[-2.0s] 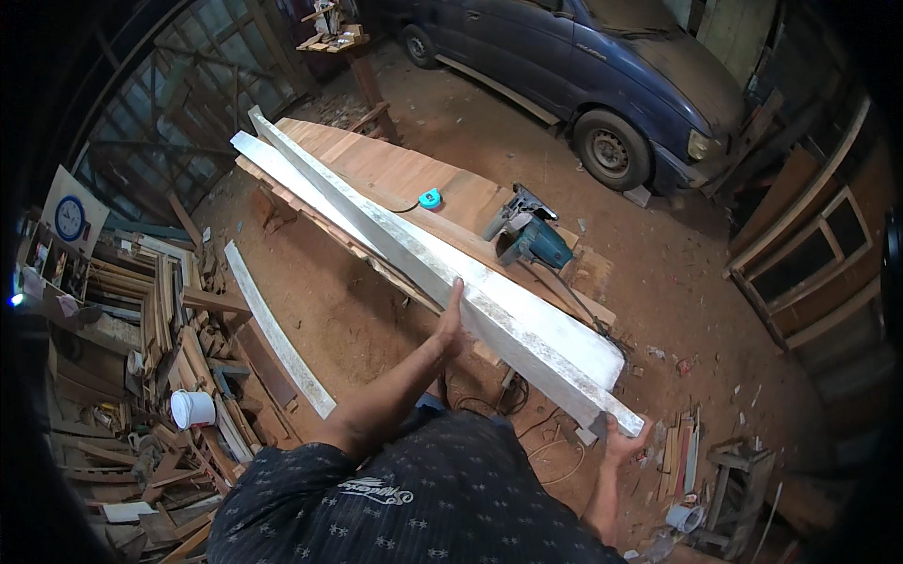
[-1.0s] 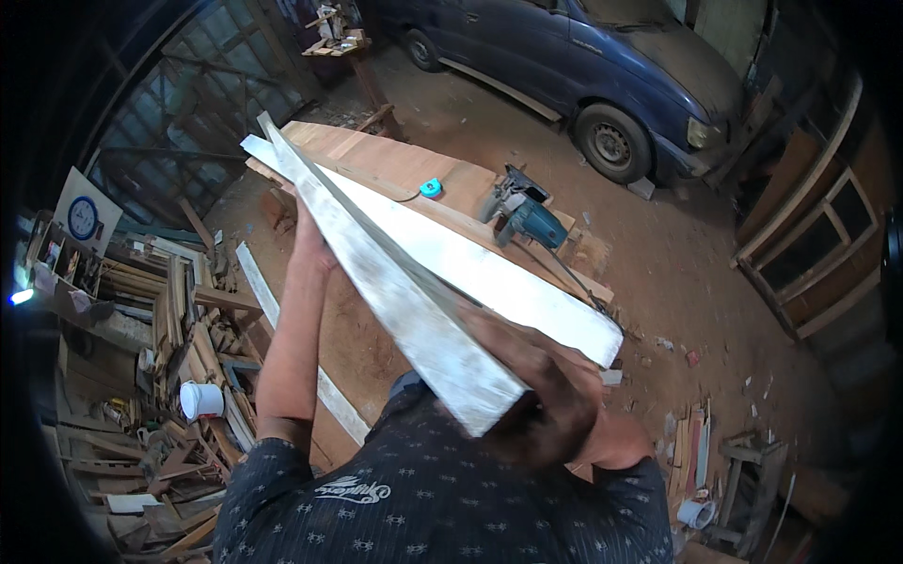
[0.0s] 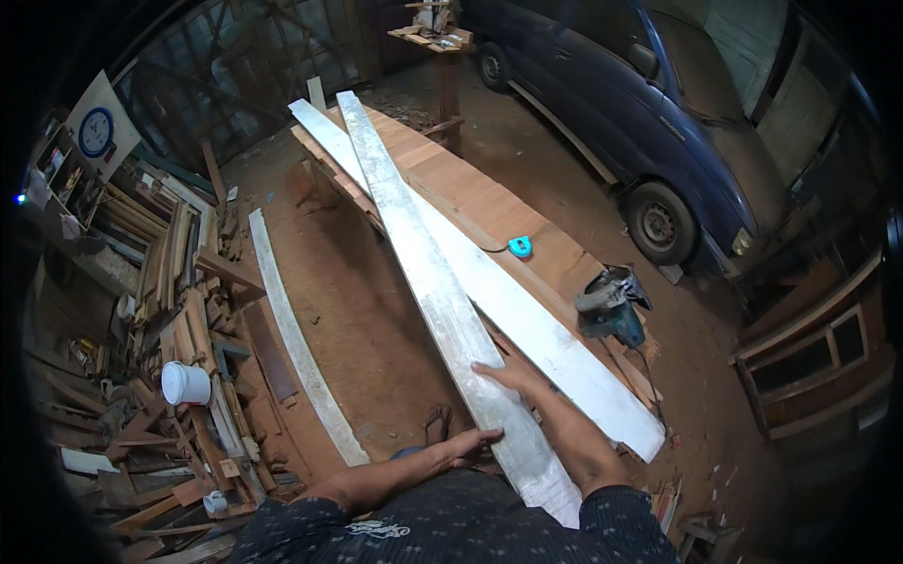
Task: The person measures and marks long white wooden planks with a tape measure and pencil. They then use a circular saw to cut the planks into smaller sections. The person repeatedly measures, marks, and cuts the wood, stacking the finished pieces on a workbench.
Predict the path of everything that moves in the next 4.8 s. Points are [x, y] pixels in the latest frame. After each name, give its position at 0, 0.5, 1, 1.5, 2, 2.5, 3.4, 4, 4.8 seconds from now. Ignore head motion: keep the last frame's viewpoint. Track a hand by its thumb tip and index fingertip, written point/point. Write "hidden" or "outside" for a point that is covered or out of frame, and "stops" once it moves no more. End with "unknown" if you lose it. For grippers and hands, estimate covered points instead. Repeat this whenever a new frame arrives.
long white plank with peeling paint: [423, 268] [420, 264] [438, 270] [479, 194] [494, 162] [477, 208] [414, 303] [464, 293] [493, 304]
left hand: [500, 424]/[508, 434] [416, 299]/[448, 307] [429, 301]/[458, 314] [455, 207]/[479, 219] [462, 147]/[474, 184] [407, 249]/[390, 258] [453, 317]/[434, 300] [454, 260]/[428, 258] [434, 283]/[482, 262]
right hand: [474, 369]/[490, 361] [517, 497]/[560, 474] [512, 498]/[551, 485] [504, 430]/[536, 419] [527, 379]/[550, 367] [749, 165]/[709, 156] [697, 511]/[689, 495] [581, 472]/[610, 485] [515, 355]/[506, 366]

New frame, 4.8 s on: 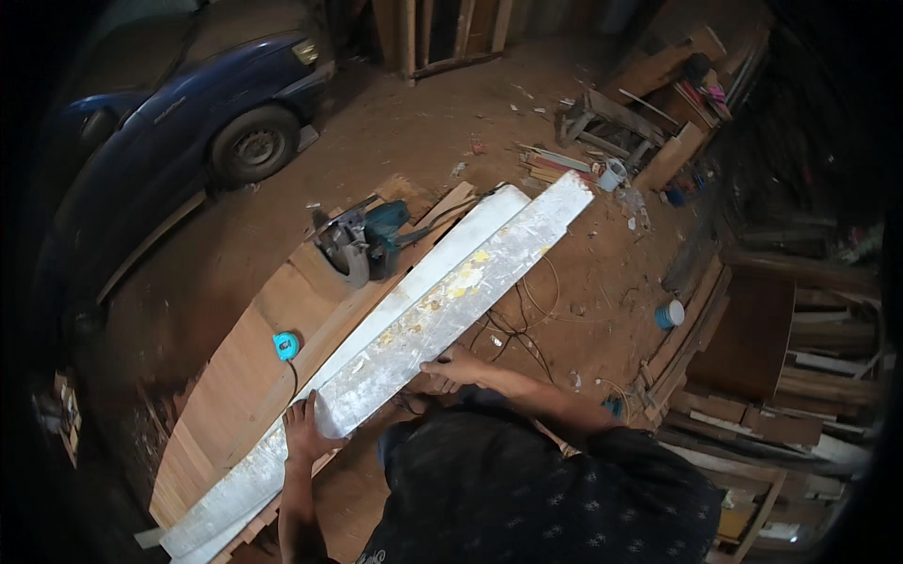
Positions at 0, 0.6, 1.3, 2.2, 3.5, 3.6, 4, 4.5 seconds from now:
long white plank with peeling paint: [364, 384] [378, 364] [488, 269] [533, 240] [524, 240] [522, 242] [508, 247] [505, 245]
teal circular saw: [361, 237] [365, 232] [608, 145] [648, 249] [645, 221] [646, 218] [649, 208] [629, 196]
left hand: [345, 443]/[312, 392] [397, 408]/[354, 388] [547, 244]/[523, 208] [552, 197]/[525, 174] [557, 179]/[533, 182] [547, 195]/[518, 173] [529, 246]/[512, 202] [549, 222]/[512, 194]
right hand: [422, 359]/[429, 363] [393, 266]/[391, 263] [601, 164]/[597, 155] [635, 278]/[631, 277] [634, 272]/[630, 266] [635, 270]/[631, 264] [637, 260]/[632, 253] [618, 243]/[613, 234]

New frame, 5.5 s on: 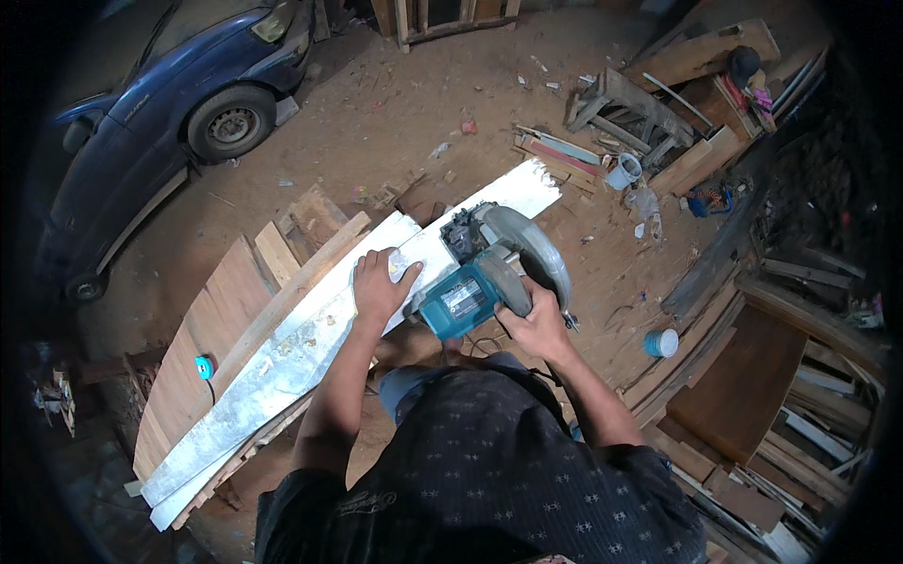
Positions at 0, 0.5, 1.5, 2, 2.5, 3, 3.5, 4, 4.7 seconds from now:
long white plank with peeling paint: [313, 338] [305, 346] [279, 352] [334, 341] [310, 359] [288, 378] [288, 378] [285, 393] [271, 391]
teal circular saw: [491, 271] [481, 246] [503, 238] [620, 336] [606, 258] [364, 109] [217, 283] [213, 308] [213, 308]
left hand: [422, 267]/[394, 251] [401, 272]/[390, 254] [394, 269]/[387, 249] [488, 230]/[474, 221] [408, 316]/[399, 289] [342, 410]/[320, 407] [293, 442]/[283, 444] [240, 433]/[252, 432] [239, 429]/[255, 436]
right hand: [499, 305]/[507, 288] [476, 281]/[482, 257] [493, 278]/[496, 247] [603, 359]/[611, 348] [609, 268]/[607, 257] [369, 146]/[373, 119] [268, 288]/[266, 278] [279, 331]/[270, 326] [475, 187]/[508, 186]

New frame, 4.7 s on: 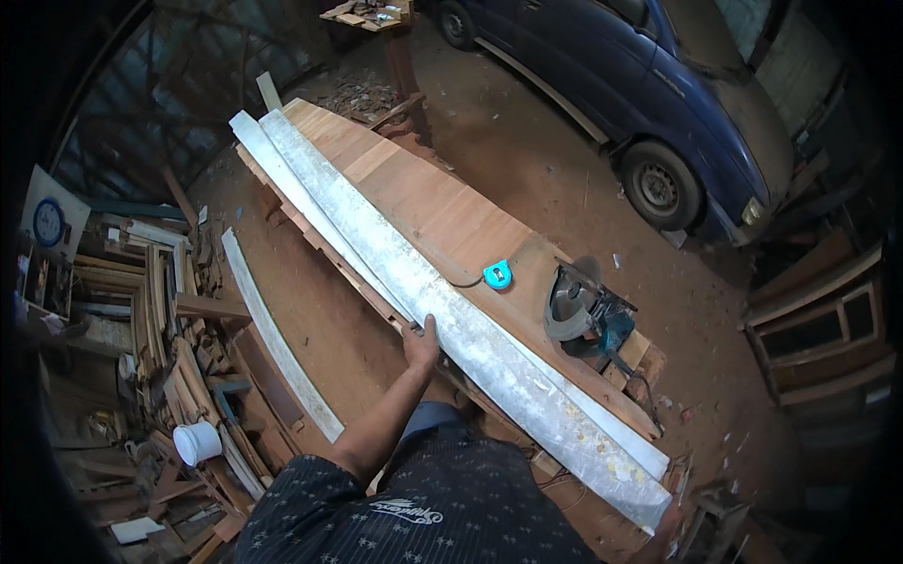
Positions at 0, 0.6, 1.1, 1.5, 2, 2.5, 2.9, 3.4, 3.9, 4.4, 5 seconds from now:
long white plank with peeling paint: [440, 307] [437, 345] [409, 427] [379, 410] [330, 369] [323, 391] [320, 433] [301, 446] [307, 451] [307, 389] [307, 389]
long smooth white plank: [381, 286] [381, 286] [381, 286] [381, 286] [381, 286] [381, 286] [381, 286] [381, 286] [471, 358] [447, 320] [427, 360]
left hand: [429, 317]/[415, 325] [426, 382]/[461, 377] [406, 456]/[441, 446] [373, 418]/[398, 415] [334, 375]/[329, 370] [433, 491]/[438, 482] [420, 511]/[422, 509] [371, 522]/[371, 518] [405, 522]/[408, 520] [402, 484]/[402, 483] [426, 380]/[461, 367]
right hand: [677, 496]/[674, 511] [665, 495]/[666, 504] [632, 496]/[638, 498] [603, 500]/[615, 506] [547, 483]/[564, 496] [464, 464]/[453, 469] [455, 492]/[466, 494] [496, 496]/[502, 497] [613, 454]/[629, 447] [658, 440]/[659, 436] [622, 510]/[612, 517]

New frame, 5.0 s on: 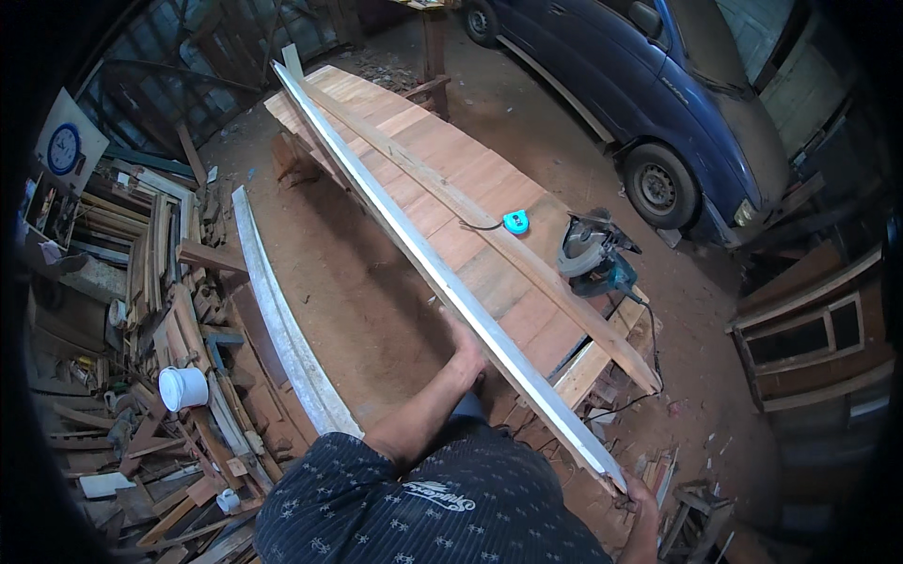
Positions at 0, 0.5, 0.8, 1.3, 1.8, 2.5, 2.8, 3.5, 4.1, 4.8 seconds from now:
long smooth white plank: [444, 282] [472, 297] [500, 328] [504, 336] [511, 347] [502, 312] [486, 302] [516, 315] [544, 334] [552, 341]
teal circular saw: [597, 255] [597, 255] [597, 255] [597, 255] [597, 255] [597, 255] [597, 255] [703, 312] [616, 561] [580, 535]
left hand: [440, 306]/[470, 303] [455, 278]/[455, 282] [464, 267]/[461, 266] [454, 264]/[469, 268] [454, 278]/[446, 292] [491, 330]/[489, 343] [490, 337]/[486, 346] [510, 337]/[506, 342] [638, 414]/[622, 395] [609, 407]/[622, 380]
right hand: [623, 466]/[613, 477] [633, 457]/[621, 466] [631, 461]/[616, 466] [628, 460]/[609, 464] [630, 460]/[618, 455] [651, 433]/[651, 435] [592, 342]/[591, 329] [686, 354]/[684, 344] outside/[606, 562] [548, 534]/[553, 534]

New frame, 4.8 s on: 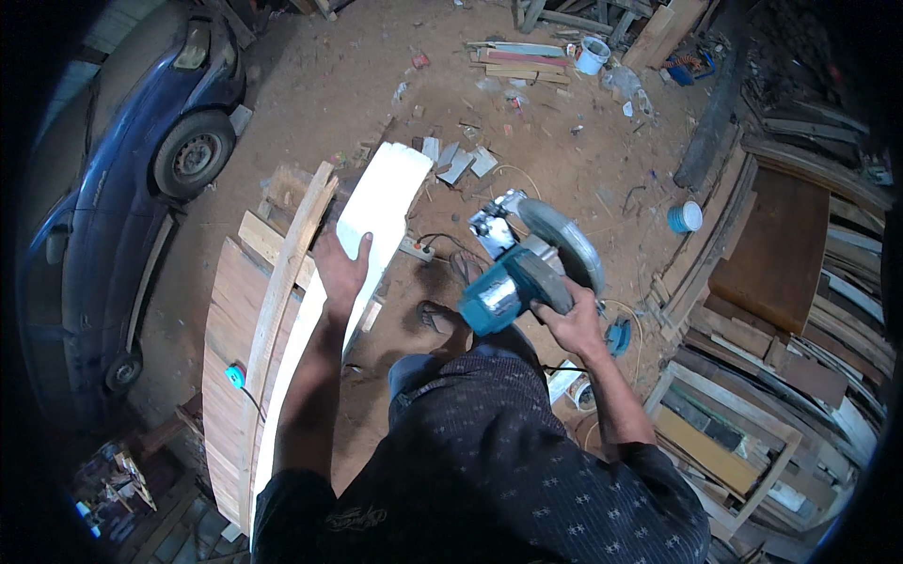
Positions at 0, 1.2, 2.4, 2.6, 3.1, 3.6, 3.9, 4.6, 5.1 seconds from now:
long smooth white plank: [299, 352] [306, 373] [295, 383] [288, 388] [289, 395] [286, 393] [291, 396] [304, 386] [293, 407]
teal circular saw: [533, 271] [389, 299] [366, 271] [357, 264] [344, 247] [343, 238] [341, 235] [327, 117] [226, 250]
left hand: [365, 236]/[332, 225] [377, 265]/[324, 249] [335, 256]/[331, 255] [312, 255]/[329, 253] [292, 259]/[326, 257] [282, 265]/[312, 259] [291, 279]/[304, 266] [334, 368]/[315, 371] [342, 376]/[329, 375]
right hand: [534, 309]/[541, 286] [429, 316]/[434, 295] [393, 296]/[398, 267] [379, 288]/[385, 257] [349, 275]/[357, 245] [334, 263]/[342, 236] [325, 264]/[329, 235] [377, 142]/[352, 119] [276, 251]/[278, 246]

